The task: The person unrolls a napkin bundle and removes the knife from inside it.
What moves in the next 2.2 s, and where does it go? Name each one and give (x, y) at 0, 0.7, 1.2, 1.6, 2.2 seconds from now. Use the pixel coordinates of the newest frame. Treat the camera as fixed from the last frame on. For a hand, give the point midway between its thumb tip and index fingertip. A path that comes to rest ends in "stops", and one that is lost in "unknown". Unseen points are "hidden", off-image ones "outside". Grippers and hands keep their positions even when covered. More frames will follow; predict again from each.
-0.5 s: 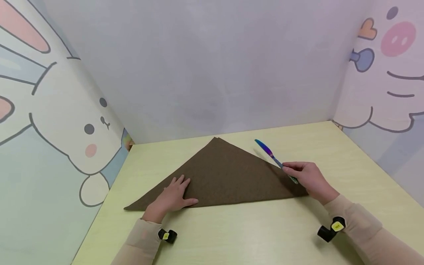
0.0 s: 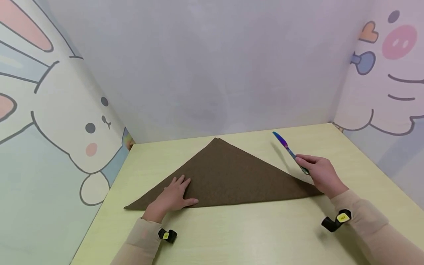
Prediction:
iridescent table knife: (291, 152) (300, 154) (298, 156) stops

